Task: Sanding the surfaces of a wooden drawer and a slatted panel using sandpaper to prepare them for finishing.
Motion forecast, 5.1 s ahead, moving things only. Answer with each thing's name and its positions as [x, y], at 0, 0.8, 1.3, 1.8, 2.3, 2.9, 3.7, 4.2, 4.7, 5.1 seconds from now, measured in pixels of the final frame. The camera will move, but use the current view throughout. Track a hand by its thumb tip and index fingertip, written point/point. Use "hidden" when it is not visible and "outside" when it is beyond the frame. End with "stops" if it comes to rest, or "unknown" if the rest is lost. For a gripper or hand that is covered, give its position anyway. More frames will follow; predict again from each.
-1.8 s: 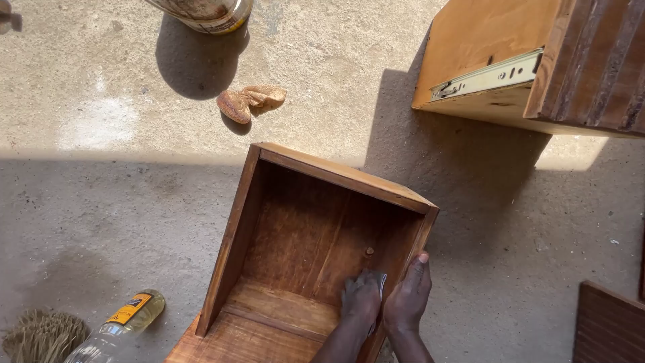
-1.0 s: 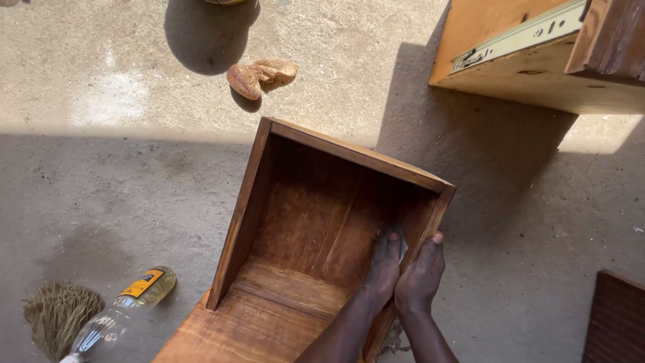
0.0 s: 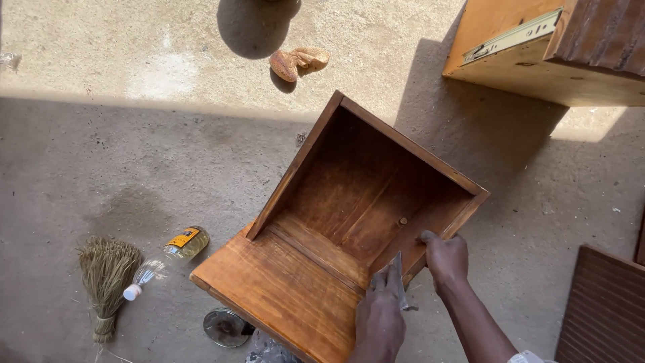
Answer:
stained wooden drawer: [343, 227] [409, 207] [414, 204] [410, 200] [419, 204] [415, 202] [430, 207] [430, 207] [442, 189] [448, 192]
folded gray sandpaper: [396, 274] [356, 251] [354, 233] [345, 229] [348, 239] [354, 255] [382, 246] [369, 244] [358, 226] [357, 242]
left hand: [390, 310]/[393, 266] [388, 275]/[356, 241] [352, 239]/[348, 246] [377, 239]/[352, 222] [407, 273]/[396, 254] [377, 271]/[347, 241] [374, 254]/[370, 244] [374, 167]/[353, 144] [381, 155]/[364, 145] [387, 154]/[366, 146]
right hand: [420, 238]/[430, 246] [397, 268]/[396, 269] [393, 280]/[404, 260] [400, 279]/[401, 253] [414, 283]/[408, 252] [407, 281]/[408, 251] [379, 292]/[380, 244] [338, 233]/[333, 236] [331, 223]/[327, 225] [328, 241]/[324, 243]

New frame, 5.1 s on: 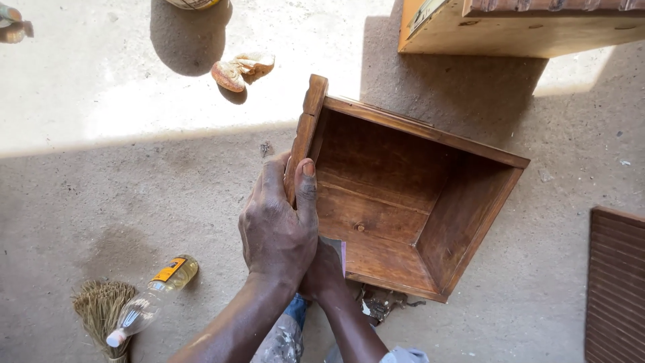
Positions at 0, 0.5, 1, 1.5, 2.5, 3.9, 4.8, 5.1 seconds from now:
stained wooden drawer: [398, 194] [399, 200] [407, 204] [402, 203] [404, 200] [405, 214] [406, 211] [409, 222]
folded gray sandpaper: [335, 252] [332, 259] [368, 271] [399, 281] [391, 255] [333, 274] [398, 289] [325, 265]
left hand: [310, 165]/[295, 157] [309, 173]/[295, 166] [317, 176]/[296, 169] [317, 175]/[293, 175] [325, 179]/[302, 171] [322, 181]/[306, 180] [326, 183]/[304, 177] [327, 185]/[305, 181]
right hand: [301, 257]/[300, 259] [293, 278]/[304, 294] [289, 259]/[290, 258] [398, 281]/[392, 262] [386, 252]/[393, 244] [323, 275]/[326, 249] [398, 309]/[392, 275] [308, 292]/[296, 282]

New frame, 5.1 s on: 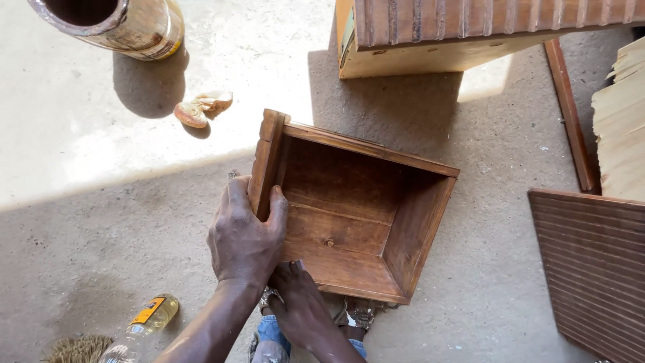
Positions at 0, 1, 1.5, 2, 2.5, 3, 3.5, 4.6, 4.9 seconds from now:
folded gray sandpaper: [293, 266] [433, 232] [441, 213] [426, 254] [410, 297] [412, 311] [398, 309] [324, 266] [310, 275]
right hand: [279, 292]/[268, 287] [421, 263]/[434, 217] [427, 239]/[449, 191] [426, 279]/[433, 235] [390, 308]/[416, 285] [386, 321]/[410, 297] [371, 322]/[393, 297] [298, 284]/[293, 264] [303, 300]/[275, 279]

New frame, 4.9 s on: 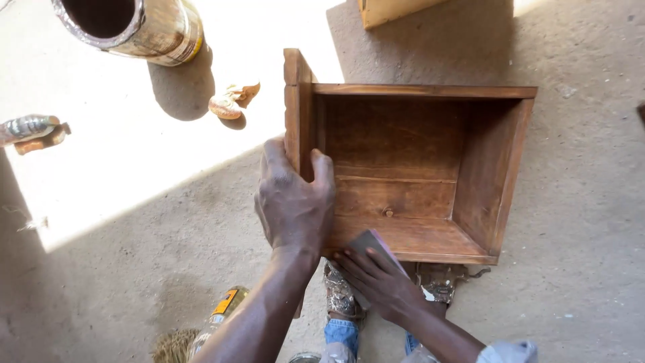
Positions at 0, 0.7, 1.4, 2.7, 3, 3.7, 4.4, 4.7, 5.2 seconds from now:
stained wooden drawer: [401, 171] [405, 169] [406, 169] [456, 195] [481, 216] [517, 223] [492, 221] [496, 223] [505, 224]
folded gray sandpaper: [373, 254] [358, 237] [356, 231] [415, 321] [453, 356] [451, 294] [378, 240] [431, 303] [409, 272]
left hand: [314, 153]/[298, 155] [315, 153]/[295, 150] [316, 154]/[296, 153] [364, 315]/[374, 278] [390, 311]/[405, 287] [366, 207]/[368, 197] [337, 220]/[350, 188] [344, 217]/[349, 192] [353, 213]/[361, 201]
right hand: [370, 282]/[336, 262] [341, 276]/[317, 248] [340, 270]/[317, 246] [405, 332]/[398, 301] outside/[438, 319] [458, 294]/[423, 266] [400, 271]/[387, 238] [430, 314]/[417, 280] [415, 260]/[402, 245]

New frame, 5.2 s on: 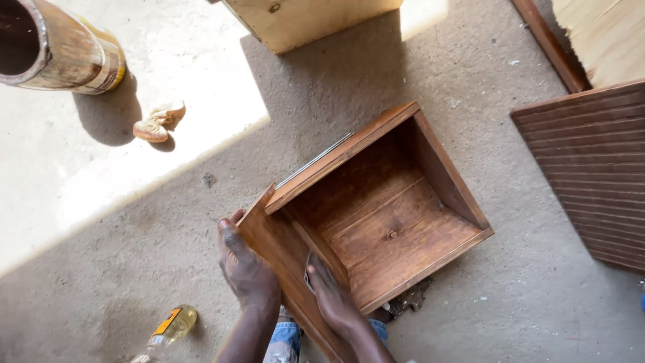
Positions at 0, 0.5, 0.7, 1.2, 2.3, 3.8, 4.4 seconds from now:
folded gray sandpaper: [310, 270] [275, 233] [272, 224] [275, 217] [321, 272] [248, 227] [259, 225]
right hand: [310, 259]/[311, 246] [277, 218]/[281, 213] [272, 212]/[274, 211] [275, 212]/[274, 207] [315, 274]/[318, 256] [272, 218]/[273, 206] [257, 223]/[268, 212]

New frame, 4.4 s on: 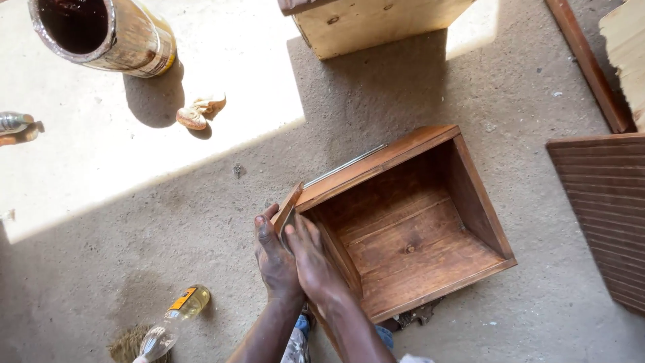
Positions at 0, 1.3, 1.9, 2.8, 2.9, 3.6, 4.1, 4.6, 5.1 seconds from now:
stained wooden drawer: [388, 230] [395, 241] [400, 242] [396, 244] [397, 242] [398, 241] [402, 239] [394, 238] [396, 239]
folded gray sandpaper: [289, 227] [354, 339] [340, 294] [339, 300] [337, 296] [335, 285] [339, 281] [339, 276] [324, 263]
left hand: [259, 222]/[279, 208] [261, 222]/[282, 208] [264, 218]/[287, 206] [266, 218]/[288, 207] [267, 218]/[288, 206] [268, 218]/[287, 206] [271, 217]/[289, 206] [264, 217]/[285, 205] [266, 219]/[286, 208]
right hand: [290, 226]/[296, 214] [357, 346]/[352, 311] [352, 303]/[340, 282] [357, 317]/[355, 301] [351, 317]/[347, 295] [342, 290]/[328, 294] [340, 299]/[340, 286] [338, 279]/[337, 267] [325, 284]/[328, 251]

